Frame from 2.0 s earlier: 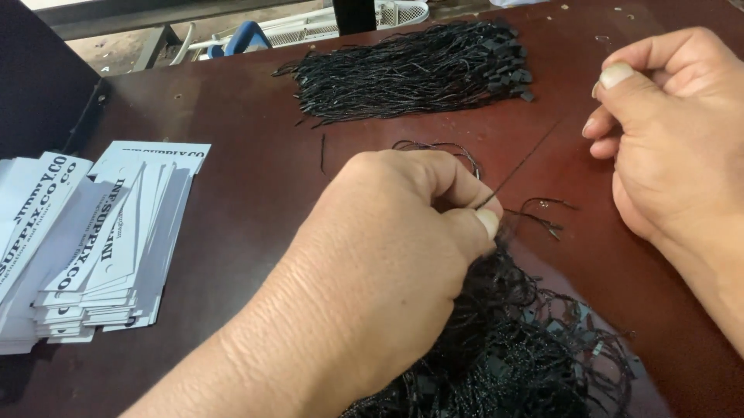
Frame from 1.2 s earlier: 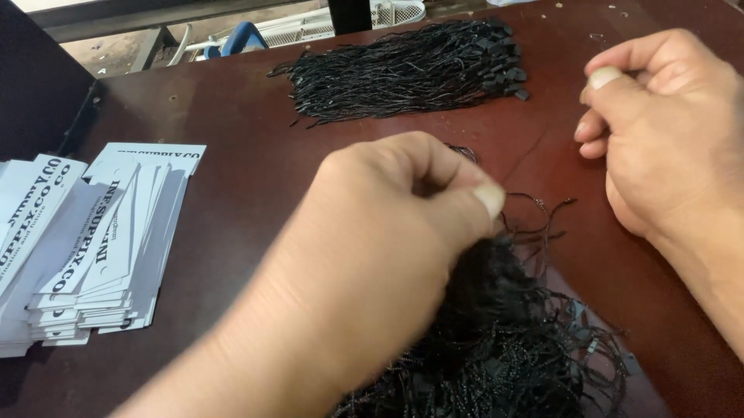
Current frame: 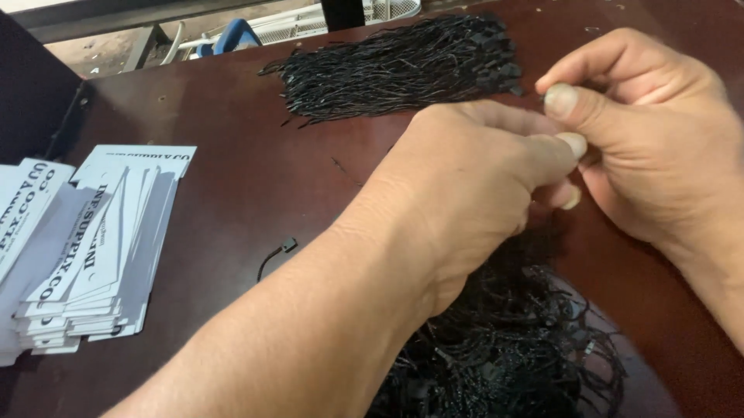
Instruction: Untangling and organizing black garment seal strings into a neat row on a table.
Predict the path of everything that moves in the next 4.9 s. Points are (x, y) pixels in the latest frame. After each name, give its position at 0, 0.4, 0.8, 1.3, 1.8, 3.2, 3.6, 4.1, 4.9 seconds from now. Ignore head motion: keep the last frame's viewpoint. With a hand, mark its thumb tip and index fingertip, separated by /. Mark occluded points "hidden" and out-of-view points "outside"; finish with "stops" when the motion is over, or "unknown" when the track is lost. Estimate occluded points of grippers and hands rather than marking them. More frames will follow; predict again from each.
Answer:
black seal string: (560, 125) (499, 88) (418, 133) (406, 117) (411, 114) hidden hidden hidden hidden
left hand: (575, 151)/(578, 153) (442, 136)/(456, 175) (305, 149)/(314, 166) (300, 132)/(302, 148) (307, 124)/(304, 137) (291, 96)/(280, 100) (287, 99)/(282, 100) (285, 99)/(286, 101) (442, 170)/(446, 191)
right hand: (541, 94)/(555, 87) (611, 56)/(626, 46) (533, 108)/(528, 108) (520, 101)/(514, 112) (513, 101)/(521, 110) (445, 185)/(429, 191) (463, 188)/(435, 189) (465, 204)/(417, 196) (483, 189)/(462, 177)

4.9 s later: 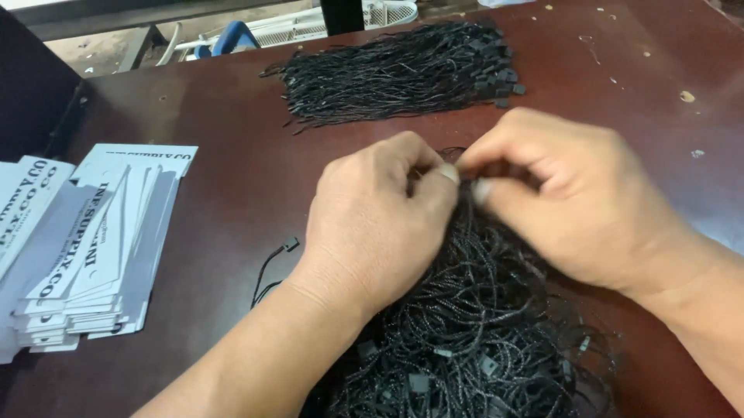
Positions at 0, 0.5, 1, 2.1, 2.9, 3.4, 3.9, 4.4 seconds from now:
black seal string: hidden (452, 149) (476, 168) (471, 166) (487, 151) (486, 159) (496, 150) (504, 151)
left hand: (439, 171)/(443, 192) (413, 158)/(402, 174) (427, 163)/(417, 150) (479, 181)/(466, 135) (469, 164)/(499, 142) (498, 181)/(497, 159) (472, 159)/(463, 178) (456, 138)/(460, 120)
right hand: (479, 189)/(458, 177) (486, 166)/(491, 162) (501, 147)/(510, 167) (487, 164)/(479, 165) (496, 171)/(503, 156) (500, 147)/(496, 135) (527, 133)/(522, 111) (542, 103)/(555, 104)

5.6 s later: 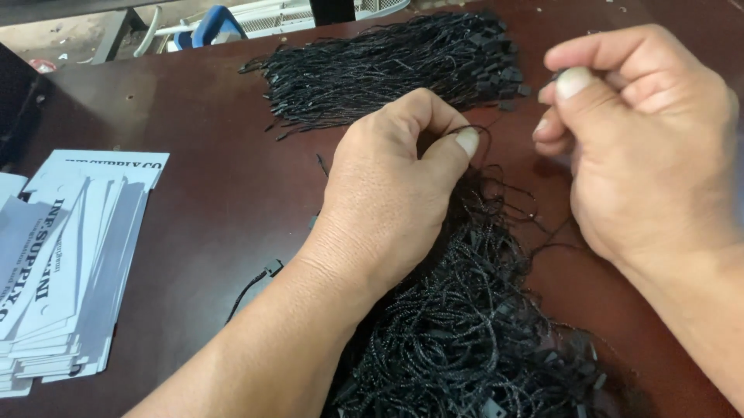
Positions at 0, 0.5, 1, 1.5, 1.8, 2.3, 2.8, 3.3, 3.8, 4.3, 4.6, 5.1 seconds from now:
black seal string: (484, 130) (499, 103) (525, 139) (521, 127) (491, 77) (427, 132) (417, 134) (455, 145) (417, 133) (414, 119) hidden hidden
left hand: (468, 135)/(467, 157) (470, 59)/(444, 155) (479, 158)/(489, 176) (536, 158)/(533, 179) (482, 109)/(494, 123) (315, 140)/(318, 170) (316, 145)/(325, 155) (373, 142)/(377, 158) (305, 146)/(312, 161) (315, 122)/(300, 136) (283, 117)/(277, 123) (425, 182)/(418, 198)
right hand: (562, 73)/(557, 56) (530, 94)/(536, 82) (598, 65)/(608, 51) (544, 95)/(552, 87) (625, 51)/(632, 42) (541, 114)/(535, 121) (518, 111)/(516, 123) (528, 120)/(525, 131) (530, 116)/(526, 123) (514, 94)/(534, 109) (556, 88)/(551, 103) (493, 205)/(496, 211)

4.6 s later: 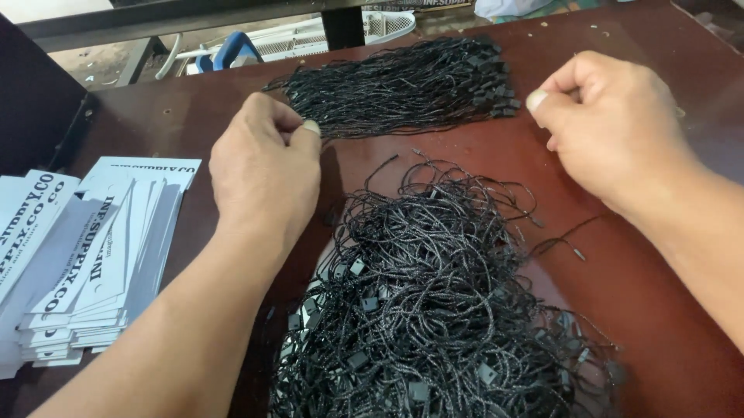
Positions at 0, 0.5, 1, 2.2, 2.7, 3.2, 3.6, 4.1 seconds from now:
black seal string: hidden hidden hidden (500, 183) (499, 173) (524, 165) (488, 140) (488, 111)
left hand: (304, 126)/(298, 131) (426, 180)/(421, 195) (420, 178)/(420, 191) (420, 179)/(419, 190) (422, 182)/(418, 191) (434, 178)/(421, 194) (484, 180)/(468, 160) (460, 118)/(456, 156)
right hand: (541, 101)/(538, 114) (486, 200)/(489, 206) (483, 214)/(488, 208) (530, 161)/(513, 161) (531, 171)/(526, 158) (567, 125)/(580, 127) (529, 133)/(520, 126) (528, 92)/(526, 100)

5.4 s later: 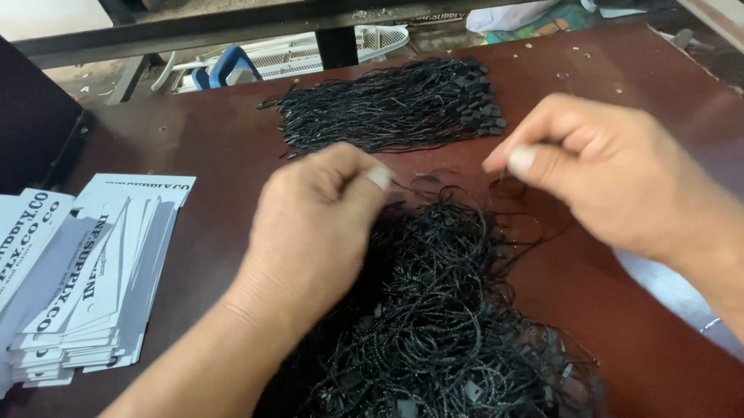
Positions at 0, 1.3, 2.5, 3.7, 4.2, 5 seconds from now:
black seal string: (442, 189) (414, 146) hidden hidden hidden hidden
left hand: (380, 175)/(388, 193) (317, 151)/(315, 166) (347, 211)/(321, 216) (455, 234)/(428, 202) (437, 246)/(423, 223) (307, 132)/(329, 117)
right hand: (511, 157)/(497, 162) (505, 125)/(525, 137) (486, 213)/(481, 219) (502, 198)/(499, 196) (504, 195)/(499, 175) (503, 207)/(484, 205)

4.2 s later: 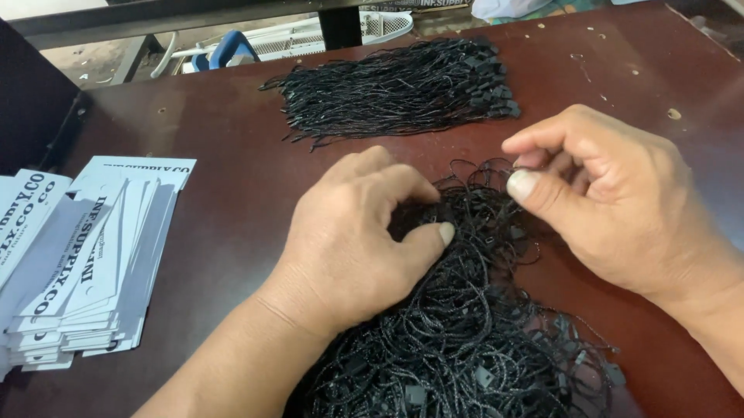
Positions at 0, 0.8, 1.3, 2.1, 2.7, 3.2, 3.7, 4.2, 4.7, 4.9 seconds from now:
tangled pile of black seal strings: (439, 316) (429, 301) (428, 297) (451, 300) (491, 314) (468, 294) (455, 301) stops
left hand: (446, 229)/(431, 206) (311, 108)/(335, 92) (275, 71)/(316, 78) (332, 130)/(353, 132) (470, 275)/(412, 268) (383, 147)/(404, 135) (312, 168)/(334, 139) (350, 169)/(374, 147) (352, 154)/(370, 137) (380, 160)/(391, 143)
right hand: (516, 177)/(512, 157) (516, 190)/(495, 188) (476, 194)/(461, 181) (452, 235)/(430, 197) (459, 258)/(428, 208) (511, 178)/(501, 156) (414, 190)/(413, 189) (427, 209)/(436, 205) (422, 219)/(419, 210) (424, 194)/(430, 198)

